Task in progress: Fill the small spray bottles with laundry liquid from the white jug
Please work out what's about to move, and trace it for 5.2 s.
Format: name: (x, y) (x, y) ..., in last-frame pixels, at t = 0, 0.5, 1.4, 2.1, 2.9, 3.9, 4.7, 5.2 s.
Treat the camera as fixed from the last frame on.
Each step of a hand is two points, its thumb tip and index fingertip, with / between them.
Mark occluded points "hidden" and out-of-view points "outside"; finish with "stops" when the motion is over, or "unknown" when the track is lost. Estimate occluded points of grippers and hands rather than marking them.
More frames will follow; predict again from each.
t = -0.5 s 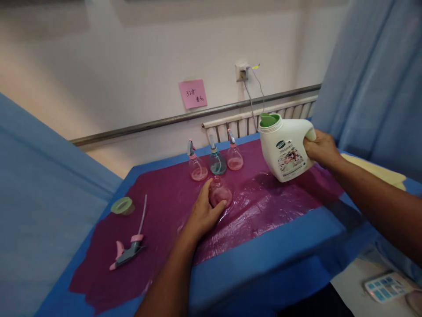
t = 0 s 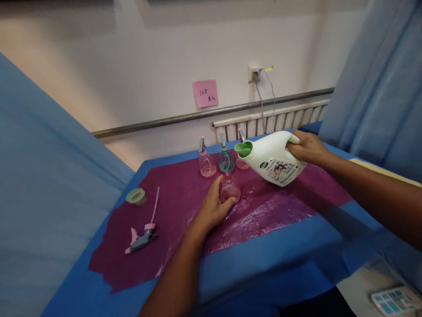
white laundry liquid jug: (275, 159) (271, 169) (269, 163) (266, 165) (264, 165) stops
clear pink spray bottle: (229, 189) (229, 191) (223, 194) (213, 179) (214, 174) (217, 169) stops
left hand: (234, 199)/(222, 175) (234, 199)/(223, 176) (226, 196)/(215, 184) (216, 189)/(207, 167) (210, 186)/(212, 164) (206, 181)/(216, 162) (206, 178)/(219, 160) (207, 175)/(217, 158)
right hand: (286, 144)/(288, 146) (279, 150)/(280, 147) (282, 144)/(282, 142) (280, 145)/(280, 143) (278, 144)/(277, 144) (273, 145)/(271, 144) stops

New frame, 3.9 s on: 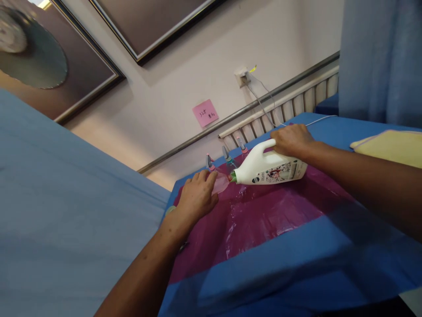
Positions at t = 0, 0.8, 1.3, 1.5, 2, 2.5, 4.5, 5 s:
white laundry liquid jug: (270, 166) (271, 166) (271, 166) (271, 166) (271, 165) (271, 165) (311, 147) (311, 147)
clear pink spray bottle: (220, 182) (221, 182) (221, 181) (222, 180) (223, 178) (224, 179) hidden (232, 193)
left hand: (212, 195)/(218, 176) (211, 192)/(220, 174) (211, 190)/(218, 173) (211, 187)/(220, 172) (213, 177)/(223, 168) (215, 173)/(225, 166) unknown
right hand: (271, 144)/(272, 143) (271, 146)/(272, 144) (272, 146)/(274, 143) (272, 146)/(274, 144) (274, 145)/(275, 143) (276, 144)/(276, 142) (208, 245)/(205, 247) (187, 244)/(189, 245)

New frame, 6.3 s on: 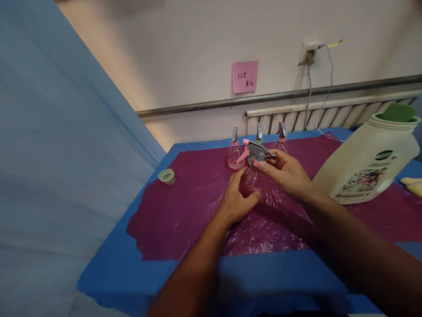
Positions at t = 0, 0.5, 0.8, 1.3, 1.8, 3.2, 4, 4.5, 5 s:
clear pink spray bottle: (252, 183) (258, 192) (256, 198) (262, 191) (261, 190) (260, 191) (263, 192) (260, 190) (243, 181)
grey and pink spray head with tube: (256, 152) (267, 153) (268, 151) (267, 156) (265, 155) (264, 155) (267, 156) (266, 157) (239, 155)
left hand: (256, 193)/(247, 168) (260, 196)/(256, 176) (256, 195)/(259, 180) (264, 200)/(260, 168) (261, 198)/(257, 164) (259, 199)/(258, 163) (262, 202)/(260, 165) (262, 200)/(258, 165) (251, 186)/(233, 159)
right hand: (255, 163)/(258, 157) (271, 163)/(263, 160) (273, 166)/(263, 161) (265, 170)/(267, 164) (267, 167)/(263, 157) (266, 170)/(265, 151) (268, 171)/(264, 151) (262, 173)/(265, 155) (258, 177)/(262, 156)

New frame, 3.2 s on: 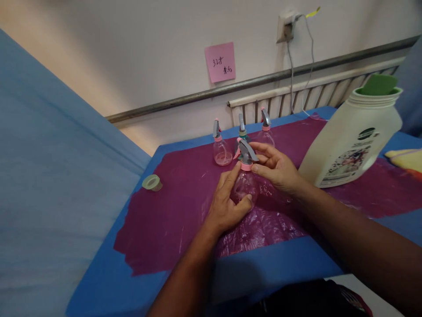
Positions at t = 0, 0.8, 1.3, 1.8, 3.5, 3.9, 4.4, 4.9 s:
clear pink spray bottle: (246, 189) (248, 190) (245, 189) (228, 181) (189, 164) stops
grey and pink spray head with tube: (245, 151) (248, 152) (247, 153) (221, 154) (176, 146) stops
clear pink spray bottle: (222, 152) (222, 152) (222, 152) (222, 152) (222, 152) (220, 152) (218, 156) (231, 177)
grey and pink spray head with tube: (216, 129) (216, 129) (216, 129) (216, 129) (216, 129) (215, 130) (211, 129) (230, 151)
left hand: (247, 197)/(241, 161) (249, 200)/(243, 163) (249, 197)/(241, 162) (238, 184)/(215, 159) (193, 163)/(176, 156) (224, 154)/(205, 144) (227, 156)/(209, 146) (243, 183)/(228, 165)
right hand: (249, 167)/(248, 146) (251, 169)/(246, 147) (244, 172)/(247, 151) (241, 177)/(243, 153) (230, 289)/(233, 274) (231, 291)/(231, 274) (232, 288)/(234, 271) (246, 185)/(250, 193)

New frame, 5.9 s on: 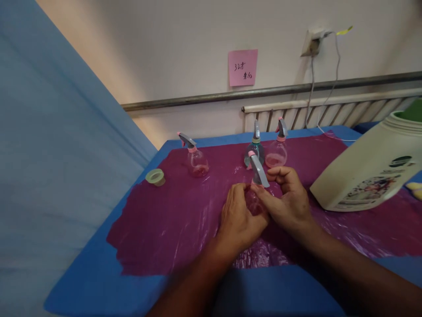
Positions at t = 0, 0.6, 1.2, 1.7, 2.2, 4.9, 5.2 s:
white laundry liquid jug: (373, 166) (373, 166) (373, 166) (373, 166) (373, 166) hidden (360, 164)
clear pink spray bottle: (255, 201) (254, 199) (253, 199) (254, 200) (254, 199) (244, 187) (242, 187)
grey and pink spray head with tube: (258, 170) (257, 175) (260, 181) (257, 179) (263, 177) (162, 244) (162, 244)
left hand: (267, 208)/(253, 191) (266, 208)/(256, 185) (266, 208)/(255, 189) (265, 208)/(256, 189) (264, 209)/(255, 188) (250, 194)/(234, 172) (250, 192)/(232, 171)
right hand: (255, 186)/(267, 173) (256, 188)/(268, 158) (259, 188)/(269, 156) (258, 188)/(265, 157) (257, 188)/(262, 160) unknown

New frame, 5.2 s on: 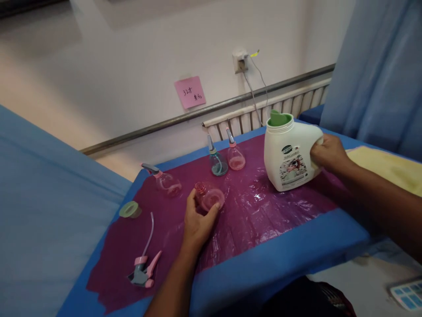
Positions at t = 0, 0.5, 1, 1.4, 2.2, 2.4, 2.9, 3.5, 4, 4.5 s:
white laundry liquid jug: (291, 154) (273, 160) (264, 163) (257, 168) (256, 172) stops
clear pink spray bottle: (210, 199) (206, 196) (199, 198) (188, 192) (194, 197) (196, 196) (197, 194) stops
left hand: (216, 202)/(199, 188) (211, 198)/(194, 186) (206, 201)/(188, 185) (196, 203)/(181, 180) (193, 215)/(188, 187) (188, 215)/(188, 186) (179, 210)/(193, 183) (178, 202)/(196, 182) (180, 200)/(197, 181) (182, 197)/(199, 180)
right hand: (305, 142)/(303, 148) (283, 142)/(283, 145) (268, 145)/(271, 144) (258, 151)/(263, 147) (255, 156)/(258, 151) stops

